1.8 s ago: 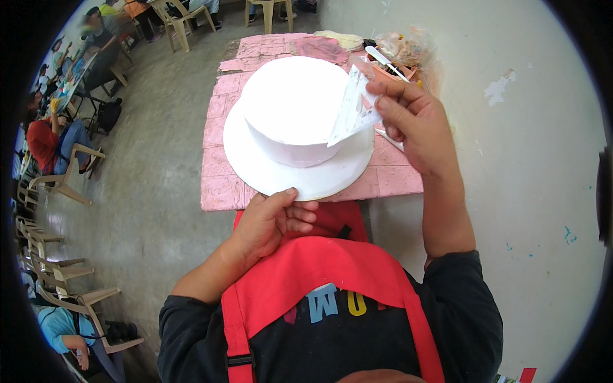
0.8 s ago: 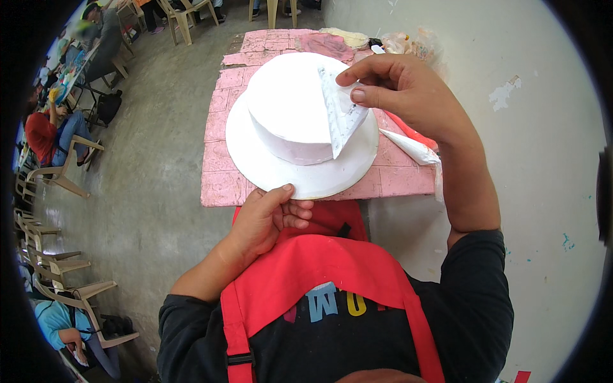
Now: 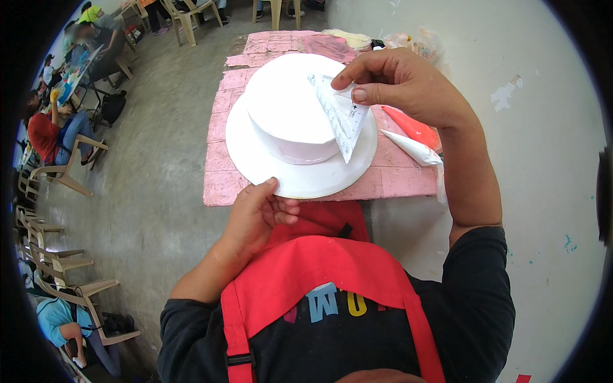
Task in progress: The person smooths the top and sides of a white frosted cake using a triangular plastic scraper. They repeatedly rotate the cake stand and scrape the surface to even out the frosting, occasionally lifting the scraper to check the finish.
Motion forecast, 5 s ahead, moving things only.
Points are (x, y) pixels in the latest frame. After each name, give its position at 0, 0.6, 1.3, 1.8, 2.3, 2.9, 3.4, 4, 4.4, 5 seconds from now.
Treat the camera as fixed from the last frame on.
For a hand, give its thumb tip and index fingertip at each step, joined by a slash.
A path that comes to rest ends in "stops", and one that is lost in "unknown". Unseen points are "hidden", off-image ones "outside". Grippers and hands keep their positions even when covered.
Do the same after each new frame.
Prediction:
triangular plastic scraper: (343, 115) (343, 109) (358, 102) (347, 109) (334, 84) (320, 115) (330, 104) (323, 113) (347, 98) (357, 94)
left hand: (271, 180)/(288, 188) (263, 175)/(282, 186) (259, 173)/(280, 184) (251, 169)/(271, 178) (250, 169)/(271, 178) (260, 173)/(280, 186) stops
right hand: (355, 98)/(341, 85) (357, 89)/(341, 77) (373, 84)/(358, 73) (362, 91)/(345, 81) (356, 65)/(343, 53) (339, 96)/(323, 85) (349, 85)/(335, 75) (342, 95)/(328, 84) (365, 83)/(352, 73) (377, 79)/(365, 68)

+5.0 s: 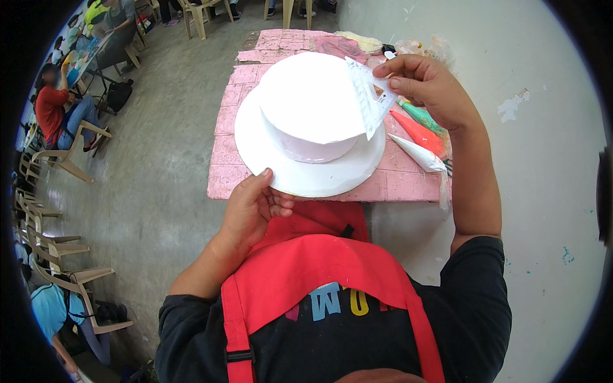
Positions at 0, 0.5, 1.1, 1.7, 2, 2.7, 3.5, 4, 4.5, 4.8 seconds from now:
triangular plastic scraper: (370, 97) (363, 106) (380, 83) (366, 113) (362, 111) (360, 110) (360, 102) (366, 92) (305, 107) (297, 109)
left hand: (265, 169)/(285, 183) (249, 160)/(270, 171) (230, 144)/(252, 147) (269, 180)/(273, 167) (264, 178)/(269, 167) (241, 159)/(252, 156) (236, 161)/(246, 153) (245, 169)/(249, 156) (240, 162)/(245, 155) (242, 162)/(247, 157)
right hand: (391, 83)/(379, 72) (382, 91)/(368, 79) (400, 72)/(388, 59) (386, 98)/(373, 84) (381, 97)/(367, 83) (379, 94)/(366, 81) (378, 84)/(367, 73) (386, 79)/(371, 64) (311, 79)/(295, 75) (299, 83)/(285, 79)

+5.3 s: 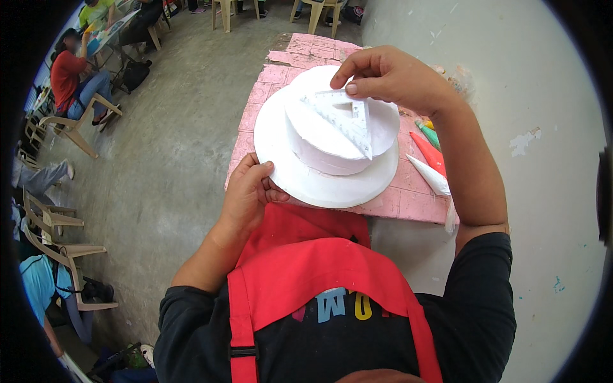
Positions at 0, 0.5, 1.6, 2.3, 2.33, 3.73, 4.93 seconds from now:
triangular plastic scraper: (345, 116) (336, 120) (357, 106) (359, 103) (356, 105) (353, 107) (381, 84)
right hand: (351, 92)/(338, 85) (344, 94)/(330, 87) (360, 83)/(349, 75) (361, 79)/(350, 73) (358, 80)/(348, 74) (355, 81)/(344, 75) (390, 66)/(383, 62)

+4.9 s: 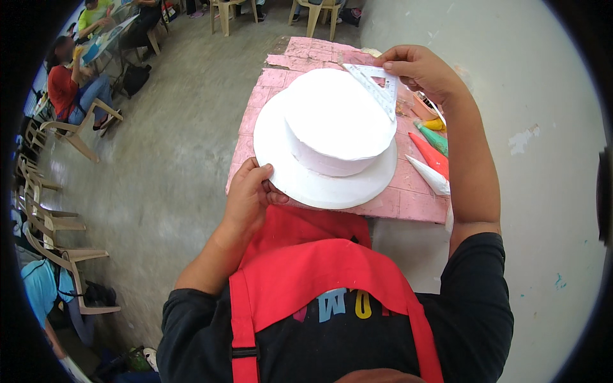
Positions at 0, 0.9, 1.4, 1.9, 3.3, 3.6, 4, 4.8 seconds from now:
triangular plastic scraper: (377, 85) (388, 97) (374, 133) (369, 129) (381, 112) (377, 105) (354, 126) (340, 137)
left hand: (269, 164)/(275, 162) (262, 163)/(267, 160) (253, 147)/(260, 141) (254, 148)/(261, 142) (256, 148)/(263, 145) (255, 146)/(264, 143) stops
right hand: (386, 68)/(379, 64) (400, 79)/(392, 74) (386, 108)/(374, 100) (381, 102)/(370, 93) (391, 93)/(383, 86) (386, 81)/(377, 73) (359, 99)/(351, 94) (348, 105)/(340, 99)

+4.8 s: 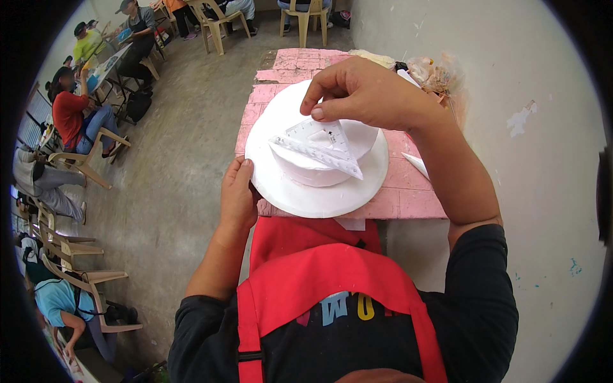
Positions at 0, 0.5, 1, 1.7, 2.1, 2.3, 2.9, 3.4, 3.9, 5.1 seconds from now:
triangular plastic scraper: (321, 146) (349, 97) (320, 133) (374, 93) (352, 146) (362, 126) (362, 136) (373, 103) (374, 120) (357, 143)
left hand: (248, 160)/(257, 155) (251, 162)/(260, 158) (250, 161)/(260, 158) (243, 132)/(259, 132) (242, 167)/(252, 161) (251, 178)/(249, 163) (251, 175)/(249, 158) (249, 168)/(249, 152) stops
right hand: (324, 114)/(317, 109) (348, 75)/(342, 70) (319, 105)/(313, 98) (379, 72)/(371, 66) (356, 120)/(346, 114) (364, 103)/(354, 96) (367, 110)/(354, 102) (379, 82)/(369, 76) (377, 97)/(370, 91) (367, 117)/(359, 109)

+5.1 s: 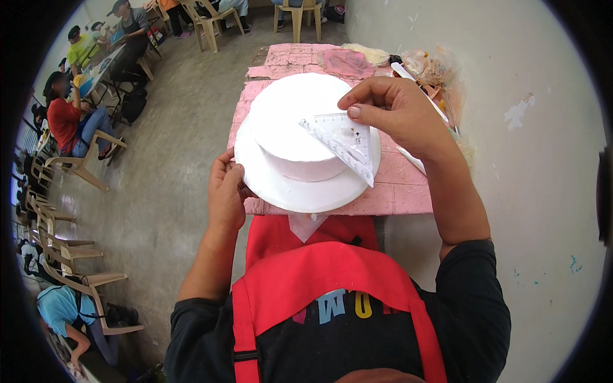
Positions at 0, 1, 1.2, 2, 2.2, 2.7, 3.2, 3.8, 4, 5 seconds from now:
triangular plastic scraper: (347, 140) (362, 118) (380, 108) (363, 103) (381, 92) (332, 110) (379, 86) (374, 97) (385, 93) (379, 118)
right hand: (356, 112)/(348, 104) (370, 96)/(364, 88) (389, 88)/(383, 81) (372, 82)/(367, 76) (389, 74)/(385, 69) (340, 83)/(335, 77) (387, 69)/(384, 65) (383, 77)/(379, 74) (395, 76)/(390, 72) (392, 97)/(386, 89)

